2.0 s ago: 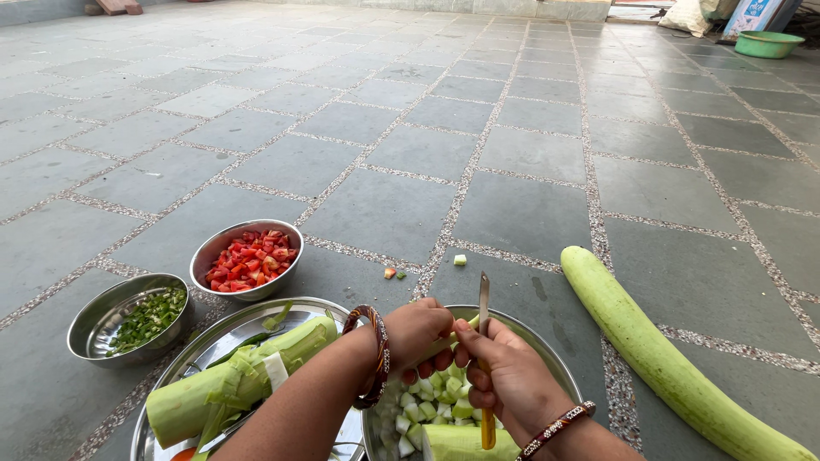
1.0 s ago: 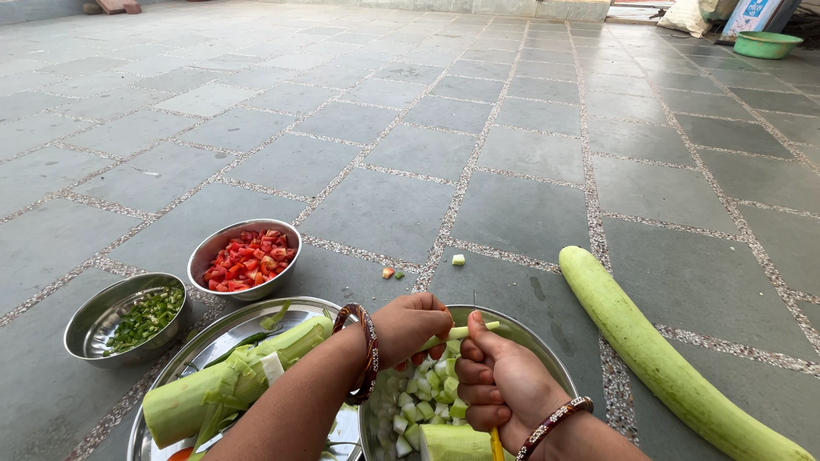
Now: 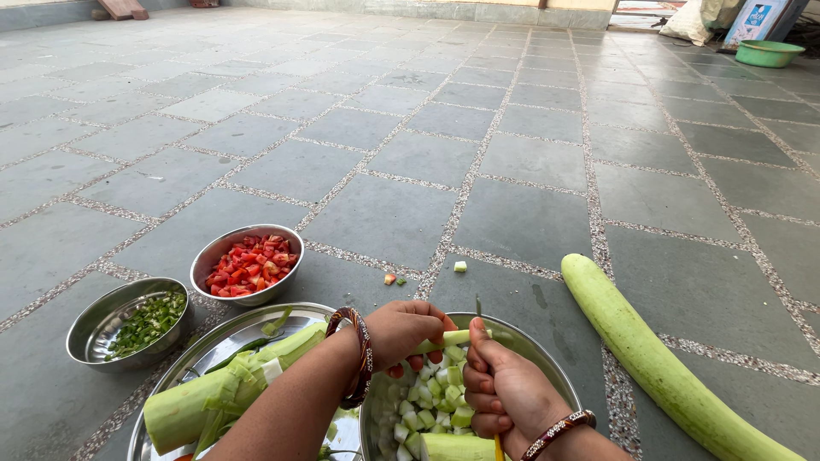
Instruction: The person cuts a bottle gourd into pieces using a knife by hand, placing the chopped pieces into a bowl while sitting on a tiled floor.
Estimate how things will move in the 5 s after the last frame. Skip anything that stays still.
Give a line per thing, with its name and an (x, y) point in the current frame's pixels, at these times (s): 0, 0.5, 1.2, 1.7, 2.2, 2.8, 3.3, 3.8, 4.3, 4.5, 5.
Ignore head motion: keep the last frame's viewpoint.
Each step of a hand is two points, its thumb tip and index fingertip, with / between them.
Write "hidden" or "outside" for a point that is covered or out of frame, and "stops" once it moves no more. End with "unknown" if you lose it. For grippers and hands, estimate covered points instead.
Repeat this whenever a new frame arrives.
yellow-handled knife: (487, 380) (485, 379) (484, 378) (484, 379) (486, 378) (485, 370) (483, 373) (482, 368) (475, 363) (491, 365) (466, 427)
thin green gourd strip: (456, 338) (455, 340) (457, 339) (463, 339) (471, 334) (466, 330) (474, 327) hidden hidden hidden hidden
left hand: (442, 330)/(451, 336) (442, 333)/(453, 338) (444, 332)/(454, 335) (456, 332)/(453, 339) (463, 327)/(466, 336) (467, 326)/(467, 334) (459, 327)/(467, 330) (459, 327)/(468, 330) (454, 334)/(468, 328) (415, 336)/(431, 310) (438, 340)/(437, 311)
right hand: (478, 319)/(481, 367) (475, 321)/(482, 370) (475, 321)/(477, 370) (477, 321)/(480, 370) (478, 319)/(479, 365) (476, 314)/(478, 360) (473, 314)/(460, 353) (462, 320)/(462, 362) (464, 325)/(485, 371) (455, 390)/(483, 384) outside/(463, 423)

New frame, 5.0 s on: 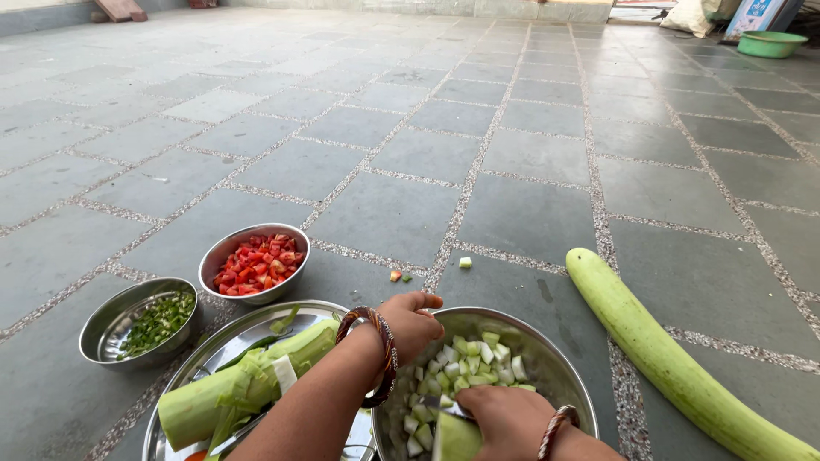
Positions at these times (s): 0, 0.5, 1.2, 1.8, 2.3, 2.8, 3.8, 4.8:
yellow-handled knife: (471, 417) (528, 315) (443, 241) (409, 239) (373, 224) (340, 247) (384, 324) (455, 302)
thick peeled bottle gourd piece: (461, 438) (465, 294) (365, 267) (311, 253) (285, 238) (269, 247) (253, 286) (382, 364)
left hand: (443, 332)/(441, 304) (439, 269)/(459, 295) (328, 223)/(360, 248) (305, 214)/(330, 231) (304, 230)/(340, 222) (191, 258)/(289, 236) (330, 214)/(379, 242) (421, 288)/(441, 316)
right hand: (467, 460)/(469, 414) (485, 297)/(488, 284) (433, 250)/(452, 241) (345, 285)/(420, 251) (290, 269)/(385, 230) (255, 283)/(341, 237) (314, 349)/(376, 336) (447, 260)/(472, 336)

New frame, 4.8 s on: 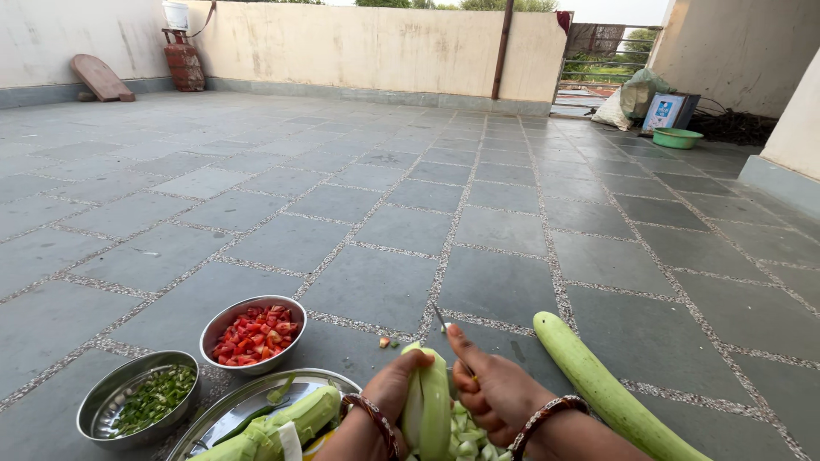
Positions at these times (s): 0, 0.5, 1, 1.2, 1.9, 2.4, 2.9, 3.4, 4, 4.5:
yellow-handled knife: (463, 360) (501, 358) (483, 350) (475, 354) (412, 397) (482, 360) (470, 360) (430, 389) (455, 370) (474, 355)
thick peeled bottle gourd piece: (427, 402) (431, 393) (435, 371) (436, 368) (409, 361) (424, 362) (424, 362) (412, 360) (410, 379) (418, 357)
long green gourd wedge: hidden hidden hidden hidden (427, 354) (437, 431) stops
left hand: (429, 352)/(445, 375) (441, 354)/(449, 382) (435, 332)/(452, 364) (433, 331)/(451, 361) (393, 334)/(410, 336) (422, 325)/(436, 354) (421, 324)/(441, 339) (396, 332)/(418, 334) (396, 359)/(414, 358) (413, 348)/(420, 354)
right hand: (454, 327)/(478, 386) (490, 349)/(484, 366) (443, 368)/(453, 348) (438, 360)/(454, 358) (411, 393)/(404, 411) (436, 392)/(472, 374) (427, 375)/(468, 382) (409, 397)/(435, 399) (413, 404)/(399, 436) (456, 343)/(473, 382)

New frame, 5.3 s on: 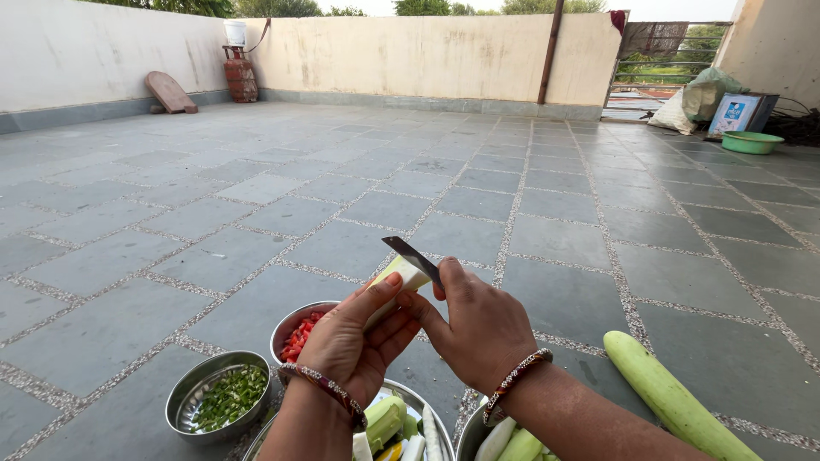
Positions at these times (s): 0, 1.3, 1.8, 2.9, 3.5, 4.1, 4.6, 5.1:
yellow-handled knife: (442, 280) (391, 325) hidden (519, 336) (531, 407) (516, 410) (508, 437) (508, 442)
thick peeled bottle gourd piece: (395, 288) (380, 304) (351, 330) (494, 423) outside stops
white gourd strip: (495, 439) (495, 439) (495, 439) (495, 439) (495, 439) (495, 439) (495, 439) outside
left hand: (388, 280)/(398, 282) (376, 282)/(387, 299) (309, 286)/(346, 300) (499, 387)/(493, 375) (494, 382)/(478, 372) (490, 390)/(479, 376) stops
right hand: (406, 294)/(448, 298) (387, 329)/(395, 329) (365, 344)/(368, 385) (504, 325)/(524, 367) (510, 445)/(527, 401) (496, 453)/(513, 416) outside outside

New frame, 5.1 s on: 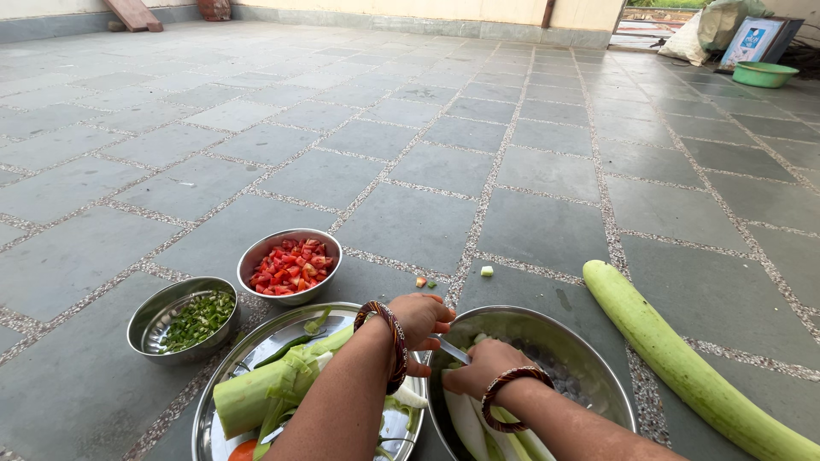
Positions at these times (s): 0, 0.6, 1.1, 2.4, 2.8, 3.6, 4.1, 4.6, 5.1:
yellow-handled knife: (470, 362) (448, 243) (378, 228) hidden (451, 279) (595, 304) (553, 340) (530, 358) (529, 347)
white gourd strip: (463, 416) (402, 253) (328, 243) (259, 271) (389, 254) (608, 312) (535, 304) (506, 318) (518, 312)
left hand: (453, 315)/(444, 303) (414, 247)/(426, 247) (352, 204)/(367, 216) (253, 244)/(280, 238) (380, 223)/(398, 260) (566, 289)/(557, 331) (503, 289)/(496, 286) (502, 310)/(500, 309) (506, 307)/(511, 310)
right hand: (451, 388)/(469, 387) (429, 235)/(430, 257) (340, 228)/(382, 250) (308, 274)/(361, 329) (451, 273)/(449, 301) (592, 282)/(564, 323) (544, 290)/(543, 341) (523, 304)/(512, 353) (516, 308)/(501, 350)

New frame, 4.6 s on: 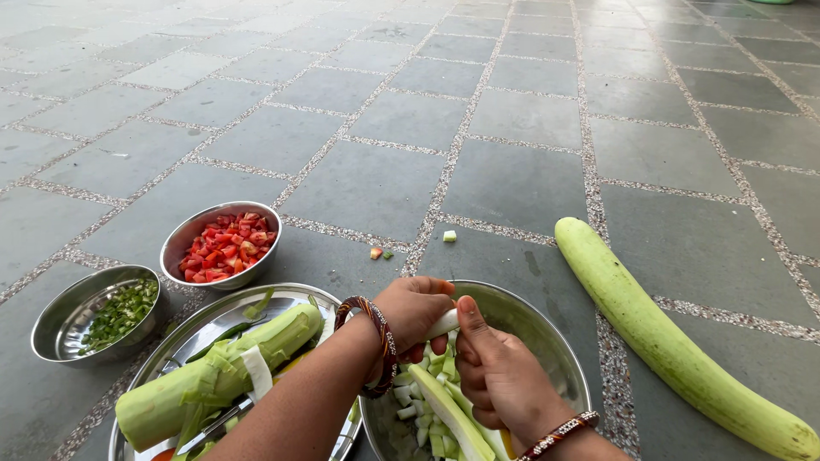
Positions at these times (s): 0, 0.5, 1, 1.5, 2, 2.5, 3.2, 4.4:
yellow-handled knife: (479, 365) (478, 352) (479, 356) (489, 350) (484, 359) (482, 361) (502, 342) (493, 352)
white gourd strip: (442, 324) (451, 317) (455, 315) (461, 311) (463, 315) (461, 315) (480, 299) (480, 302)
left hand: (454, 302)/(458, 297) (458, 300)/(468, 299) (458, 296)/(465, 299) (450, 299)/(464, 301) (458, 302)/(469, 297) (460, 302)/(471, 300) (464, 292)/(473, 300) (462, 296)/(469, 309)
right hand: (472, 299)/(460, 357) (460, 307)/(448, 353) (460, 312)/(446, 347) (466, 308)/(459, 339) (473, 304)/(463, 352) (472, 308)/(447, 351) (494, 289)/(481, 332) (475, 302)/(479, 351)

